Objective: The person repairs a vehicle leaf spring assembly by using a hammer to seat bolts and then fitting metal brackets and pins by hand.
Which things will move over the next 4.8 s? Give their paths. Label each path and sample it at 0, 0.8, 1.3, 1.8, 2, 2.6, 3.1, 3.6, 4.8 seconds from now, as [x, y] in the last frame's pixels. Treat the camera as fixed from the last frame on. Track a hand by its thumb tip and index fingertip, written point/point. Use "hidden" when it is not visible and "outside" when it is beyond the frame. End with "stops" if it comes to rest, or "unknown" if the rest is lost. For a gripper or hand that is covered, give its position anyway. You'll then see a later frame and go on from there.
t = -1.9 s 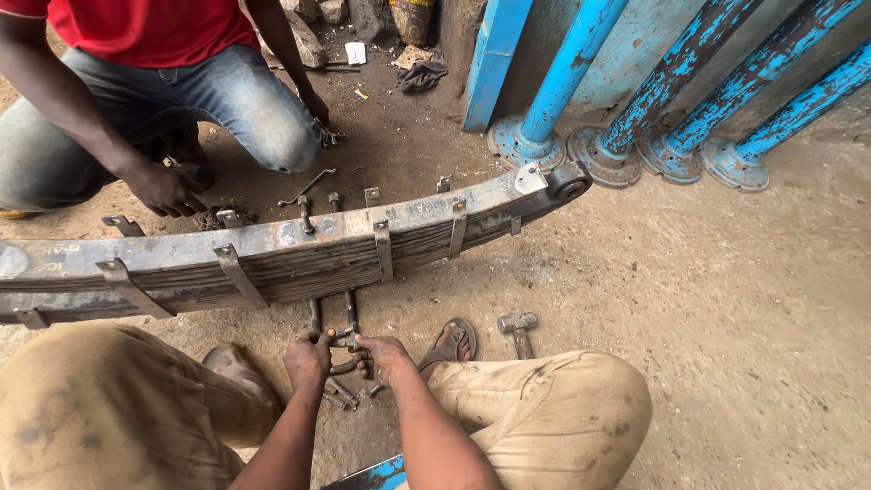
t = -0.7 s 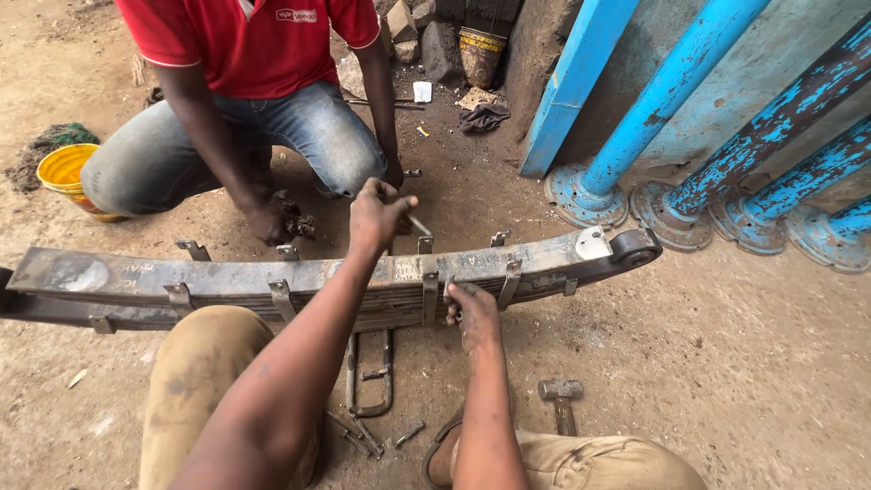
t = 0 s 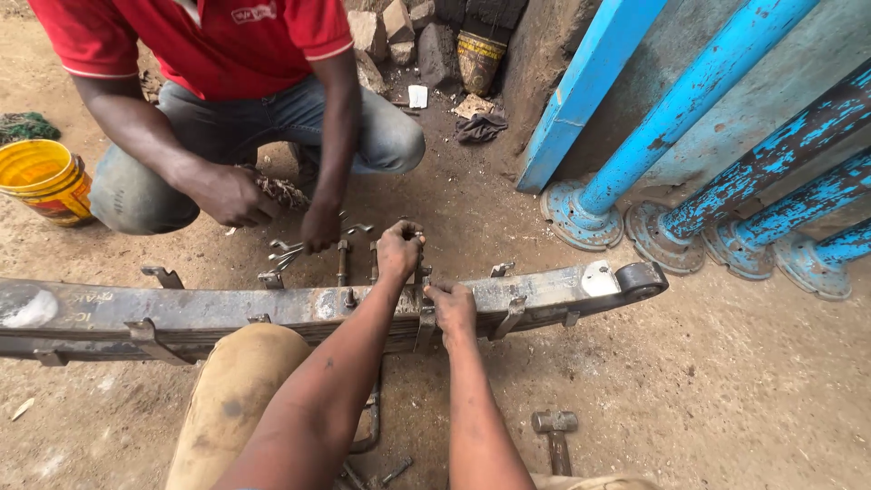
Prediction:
steel clamp bolt: [418, 261] [424, 270] [419, 278] [421, 284] [420, 283] [421, 286] [415, 275] [426, 283] [395, 284]
left hand: [421, 234]/[418, 229] [427, 250]/[419, 253] [405, 312]/[409, 248] [417, 319]/[407, 259] [422, 323]/[407, 259] [422, 313]/[413, 274] [413, 306]/[402, 258] [420, 309]/[410, 255] [395, 312]/[390, 290]

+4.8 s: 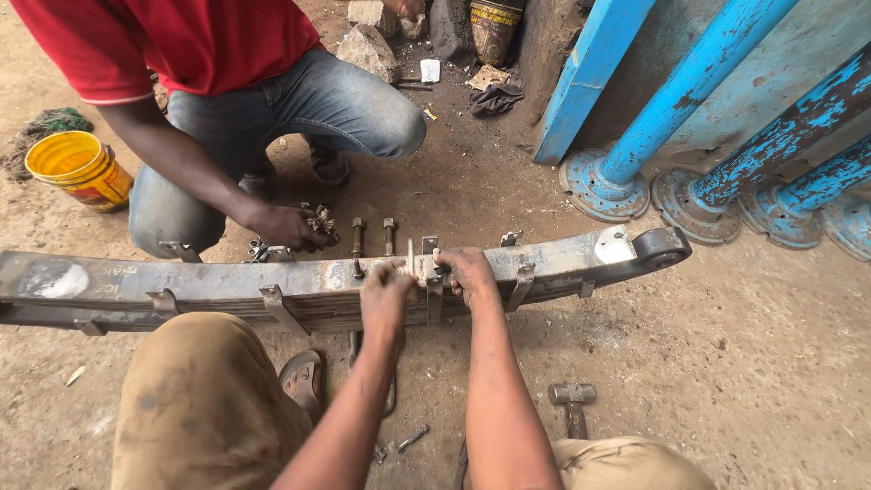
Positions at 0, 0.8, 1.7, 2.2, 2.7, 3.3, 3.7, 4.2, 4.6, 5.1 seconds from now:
steel clamp bolt: [410, 257] [434, 298] [433, 265] stops
left hand: [411, 284]/[405, 264] [436, 316]/[435, 309] [424, 272]/[398, 235] [443, 288]/[423, 239] [448, 290]/[424, 245] [442, 290]/[415, 236] [439, 289]/[414, 225] [435, 287]/[413, 234] [442, 287]/[420, 241] [443, 296]/[412, 231]
right hand: [440, 256]/[441, 259] [435, 262]/[438, 265] [436, 259]/[438, 257] [438, 254]/[438, 258] [465, 245]/[460, 231] [434, 289]/[437, 232] [432, 286]/[434, 234] [447, 260]/[435, 228] [438, 230]/[433, 227] [439, 230]/[429, 229]

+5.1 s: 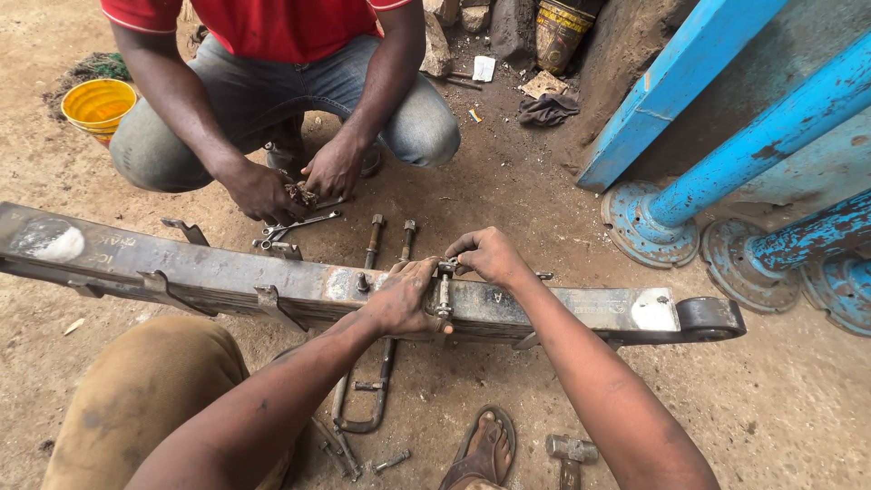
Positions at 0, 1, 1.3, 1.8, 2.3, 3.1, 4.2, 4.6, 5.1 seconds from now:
left hand: [449, 335]/[429, 255] [448, 322]/[435, 272] [452, 320]/[434, 273] [454, 320]/[438, 270] [455, 322]/[436, 271] [455, 328]/[437, 260] [452, 324]/[437, 254] [447, 323]/[433, 269] [452, 327]/[442, 257]
right hand: [458, 259]/[448, 256] [446, 289]/[446, 293] [464, 256]/[463, 250] [454, 264]/[447, 261] [453, 265]/[446, 261] [450, 261]/[449, 260] [443, 254]/[452, 260] [451, 258]/[456, 265] [447, 261]/[453, 269]

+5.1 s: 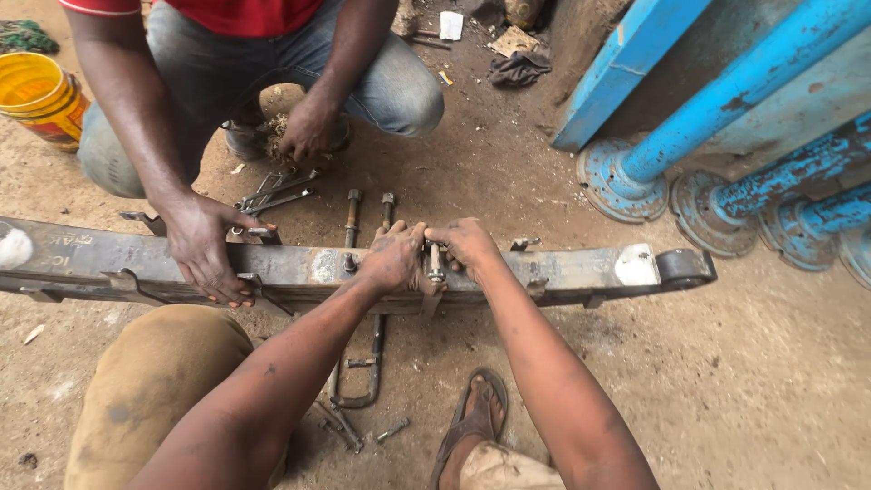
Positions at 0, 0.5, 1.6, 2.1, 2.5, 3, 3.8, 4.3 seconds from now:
steel clamp bolt: [392, 430] [392, 430] [484, 317] [542, 350] [520, 346] [497, 330] [524, 283] [531, 284]
metal spacer sleeve: hidden hidden [485, 325] [551, 361] [532, 360] [525, 352] [533, 296] [538, 292]
left hand: [438, 297]/[422, 228] [427, 300]/[417, 257] [483, 295]/[488, 291] [537, 327]/[513, 351] [519, 337]/[519, 350] [508, 316]/[501, 334] [526, 261]/[520, 269] [528, 257]/[528, 265]
right hand: [428, 232]/[434, 240] [417, 407]/[411, 394] [495, 324]/[488, 320] [571, 371]/[568, 361] [549, 374]/[547, 361] [538, 371]/[539, 360] [537, 315]/[542, 309] [541, 303]/[544, 300]

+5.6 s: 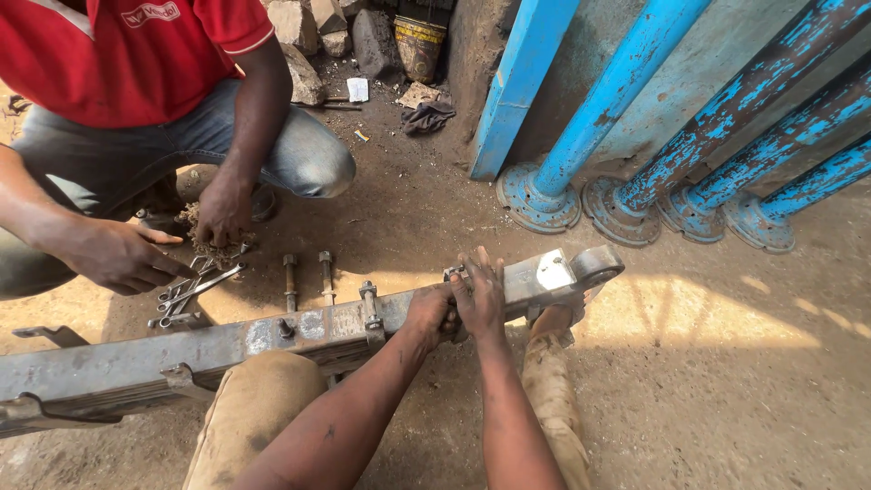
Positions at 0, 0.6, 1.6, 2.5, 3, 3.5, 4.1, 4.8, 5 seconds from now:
left hand: [458, 285]/[456, 298] [463, 287]/[462, 297] [461, 290]/[465, 295] [462, 289]/[465, 299] [441, 265]/[442, 254] [453, 262]/[453, 270] stops
right hand: [452, 276]/[465, 252] [459, 342]/[470, 261] [460, 342]/[464, 257] [458, 337]/[474, 265] [456, 332]/[475, 269] stops

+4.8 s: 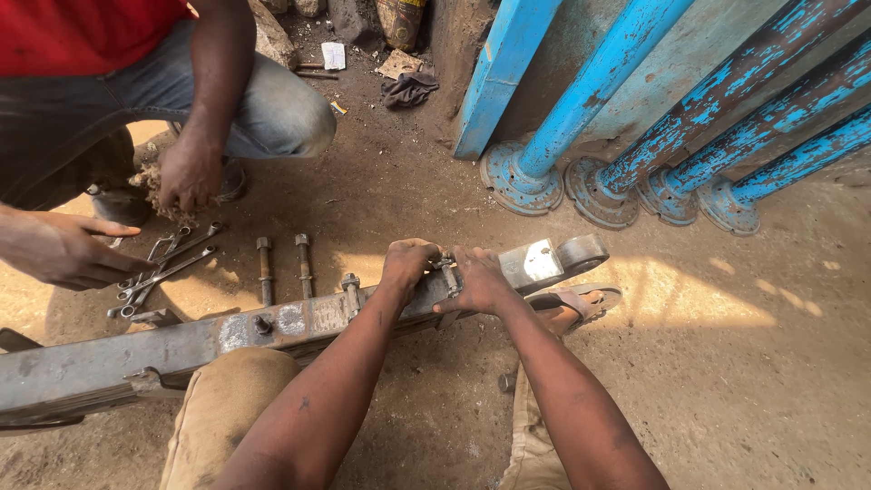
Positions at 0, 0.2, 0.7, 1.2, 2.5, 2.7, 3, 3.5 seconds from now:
left hand: [436, 249]/[438, 254] [437, 252]/[437, 254] [437, 248]/[438, 248] [436, 247]/[436, 250] [416, 245]/[413, 252] [366, 245]/[367, 254] [235, 306]/[245, 310] [224, 421]/[243, 386]
right hand: [435, 318]/[460, 248] [434, 317]/[458, 247] [431, 317]/[457, 245] [433, 317]/[458, 245] [433, 301]/[468, 270] [386, 371]/[397, 364] [321, 434]/[323, 408] [302, 407]/[299, 404]

